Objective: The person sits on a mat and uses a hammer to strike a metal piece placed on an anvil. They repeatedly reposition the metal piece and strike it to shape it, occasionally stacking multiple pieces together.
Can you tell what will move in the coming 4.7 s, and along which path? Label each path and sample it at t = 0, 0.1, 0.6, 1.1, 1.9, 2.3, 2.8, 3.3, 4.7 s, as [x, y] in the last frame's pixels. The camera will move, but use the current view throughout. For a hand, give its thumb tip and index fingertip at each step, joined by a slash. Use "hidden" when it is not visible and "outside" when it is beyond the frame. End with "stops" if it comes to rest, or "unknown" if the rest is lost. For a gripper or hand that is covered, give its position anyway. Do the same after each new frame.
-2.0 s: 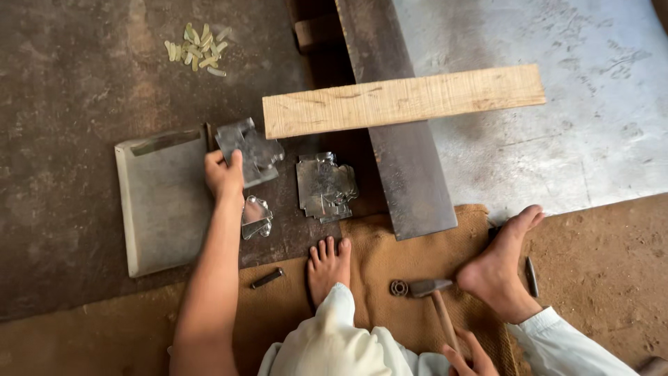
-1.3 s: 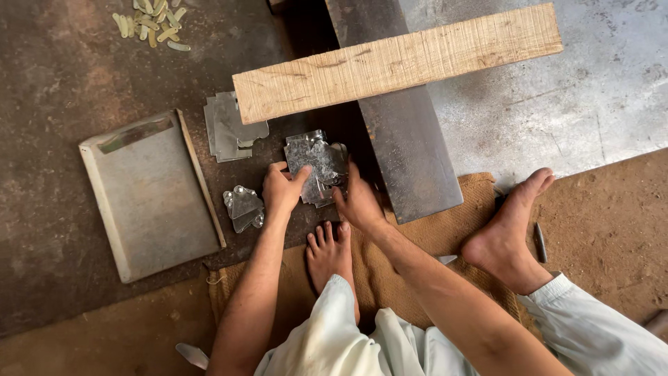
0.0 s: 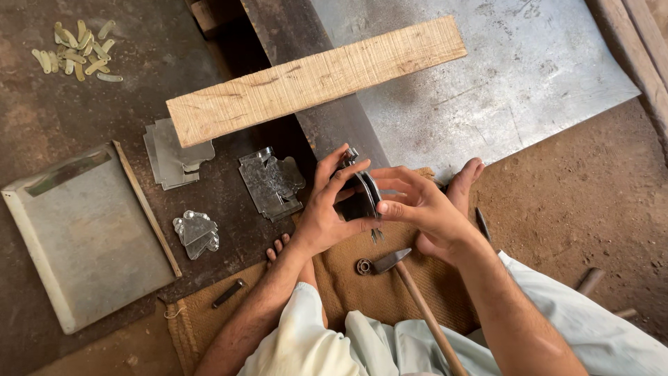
hammer with wooden handle: [414, 291] [414, 291] [414, 291] [413, 285] [358, 197] [373, 188] [388, 205] [385, 204] [389, 187]
stack of notched metal plates: [361, 192] [362, 190] [380, 181] [334, 208] [327, 214] [331, 206] [330, 200] [334, 197] [345, 181]
left hand: [380, 225]/[366, 164] [381, 222]/[368, 163] [376, 190]/[345, 151] [340, 188]/[321, 174] [337, 192]/[319, 182] [338, 190]/[319, 176] [342, 179]/[322, 170] [342, 177]/[321, 172] [343, 170]/[317, 170]
right hand: [380, 208]/[374, 179] [384, 206]/[373, 176] [401, 186]/[404, 170] [412, 321]/[419, 300] [387, 232]/[395, 247] [393, 218]/[398, 239] [412, 238]/[413, 255] [410, 239]/[412, 259] [413, 220]/[413, 242]

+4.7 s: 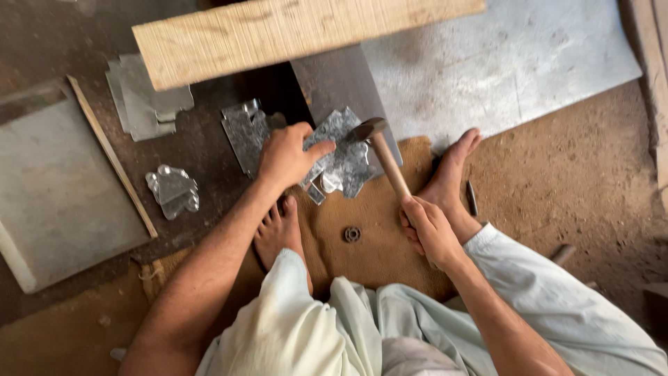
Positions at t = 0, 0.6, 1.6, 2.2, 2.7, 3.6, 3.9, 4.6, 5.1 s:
hammer with wooden handle: [390, 167] [386, 170] [382, 178] [381, 130] [382, 170] [399, 174] [393, 174] [405, 195] [423, 191]
stack of notched metal plates: [337, 155] [338, 148] [337, 148] [334, 149] [323, 129] [330, 139] [329, 137] [327, 139] [332, 130]
left hand: [337, 143]/[307, 141] [340, 137]/[312, 132] [336, 137]/[312, 141] [334, 134]/[307, 125] [327, 132]/[299, 102] [333, 141]/[295, 125] [331, 139]/[293, 124] [331, 134]/[298, 116] [334, 121]/[303, 109]
right hand: [412, 204]/[409, 227] [404, 208]/[402, 229] [400, 211]/[399, 232] [404, 171]/[402, 194] [411, 205]/[406, 227] [423, 213]/[425, 242] [417, 214]/[418, 238] [425, 232]/[414, 245] [428, 221]/[424, 241]

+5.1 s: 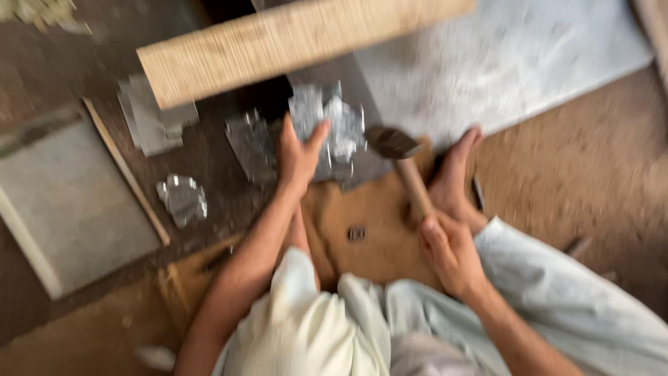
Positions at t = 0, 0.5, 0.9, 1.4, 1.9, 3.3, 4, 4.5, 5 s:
hammer with wooden handle: [414, 186] [385, 181] [401, 177] [393, 186] [378, 183] [384, 194] [418, 214] [374, 192] [379, 199]
stack of notched metal plates: [326, 132] [327, 130] [327, 138] [328, 140] [326, 132] [322, 133] [324, 133] [318, 120] [311, 127]
left hand: [326, 123]/[298, 113] [331, 122]/[307, 109] [321, 124]/[296, 128] [326, 129]/[305, 126] [324, 124]/[309, 118] [317, 129]/[305, 126] [318, 128]/[310, 126] [316, 139]/[294, 121] [306, 146]/[293, 133]
right hand: [420, 216]/[418, 235] [415, 222]/[410, 234] [420, 225]/[410, 237] [398, 226]/[394, 239] [394, 221]/[396, 241] [399, 232]/[400, 242] [415, 231]/[415, 247] [396, 229]/[399, 249] [393, 231]/[393, 251]

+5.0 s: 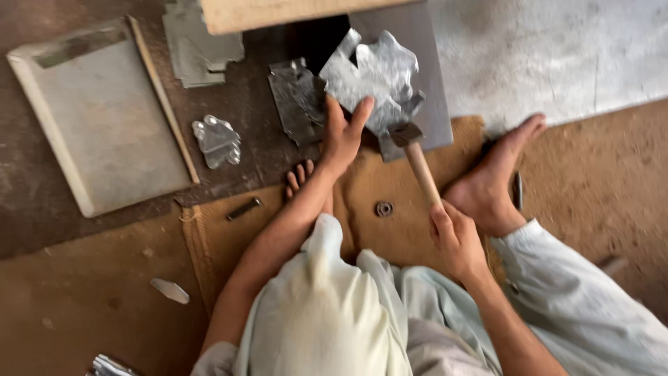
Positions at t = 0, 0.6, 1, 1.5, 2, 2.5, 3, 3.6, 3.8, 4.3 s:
hammer with wooden handle: [423, 173] [436, 226] [429, 232] [429, 232] [429, 232] [429, 232] [430, 230] [439, 149] [428, 121] [423, 115]
stack of notched metal plates: [372, 80] [199, 36] [206, 47] stops
stack of notched metal plates: [299, 100] [299, 100] [305, 110] [353, 119] [434, 112] [445, 106] [378, 135] [365, 129] stops
left hand: [365, 100]/[352, 84] [242, 75]/[214, 54] [291, 93]/[272, 70] [300, 105]/[302, 91] [393, 119]/[381, 79] [410, 101]/[391, 78] [377, 108]/[360, 109] [372, 108]/[362, 87] stops
right hand: [441, 207]/[435, 229] [457, 261]/[465, 253] [434, 241]/[437, 228] [392, 167]/[408, 131] [462, 129]/[473, 109] [456, 148]/[461, 138] [437, 254]/[450, 234] [465, 216]/[466, 181] [451, 176]/[452, 137] [447, 163]/[444, 127]

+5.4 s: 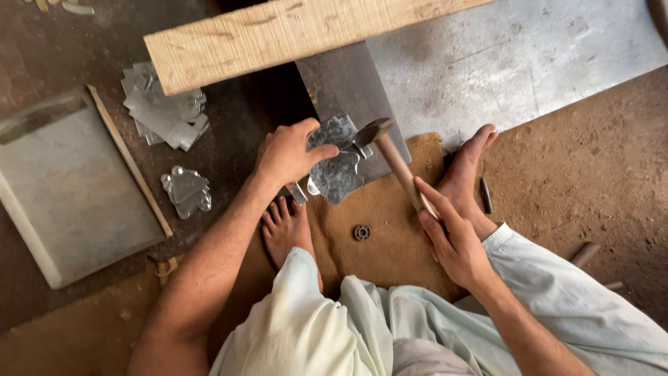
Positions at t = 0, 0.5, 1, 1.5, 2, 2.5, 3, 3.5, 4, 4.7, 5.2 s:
hammer with wooden handle: [398, 166] [399, 188] [400, 173] [396, 166] [403, 174] [399, 176] [397, 168] [391, 174] [403, 192] [404, 191] [387, 206]
stack of notched metal plates: [332, 159] [332, 157] [338, 156] [341, 152] [340, 153] [339, 150] [339, 150] [339, 141] [335, 140] [333, 139] [332, 149]
left hand: [336, 151]/[316, 127] [335, 150]/[314, 131] [335, 148]/[316, 133] [338, 145]/[316, 130] [338, 144]/[319, 130] [335, 143]/[312, 135] [336, 142]/[313, 124] [331, 133]/[309, 115] [329, 132]/[309, 117] [325, 134]/[301, 120] [321, 146]/[296, 140]
right hand: [424, 219]/[421, 186] [421, 231]/[419, 196] [426, 229]/[423, 196] [425, 219]/[423, 186] [426, 223]/[426, 189] [416, 224]/[415, 190] [422, 227]/[420, 192] [420, 229]/[420, 197] [418, 229]/[420, 195] [429, 248]/[427, 214] [421, 257]/[418, 224]

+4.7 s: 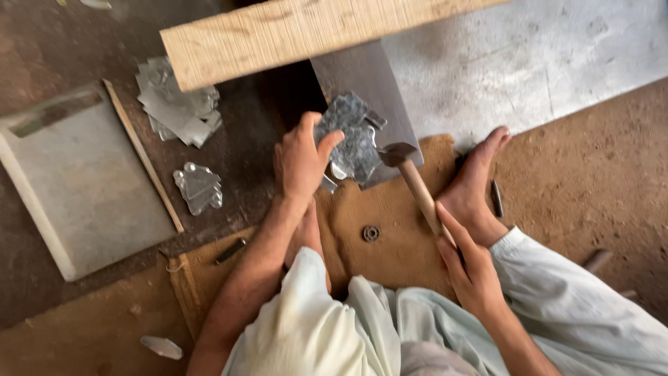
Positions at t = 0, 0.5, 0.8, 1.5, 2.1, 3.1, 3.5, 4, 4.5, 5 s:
hammer with wooden handle: [420, 192] [402, 206] [428, 210] [426, 188] [451, 206] [398, 191] [423, 194] [394, 192] [412, 216] [400, 197]
left hand: [341, 133]/[318, 119] [338, 145]/[312, 139] [350, 143]/[319, 137] [358, 130]/[337, 138] [351, 139]/[344, 141] [354, 132]/[340, 119] [351, 131]/[340, 120] [352, 131]/[336, 120] [355, 140]/[339, 126] [355, 135]/[338, 131]
right hand: [443, 251]/[442, 216] [435, 259]/[433, 225] [450, 266]/[448, 231] [445, 250]/[446, 215] [466, 270]/[468, 233] [426, 253]/[422, 215] [436, 250]/[436, 215] [423, 253]/[419, 216] [428, 255]/[427, 219] [426, 256]/[425, 219]

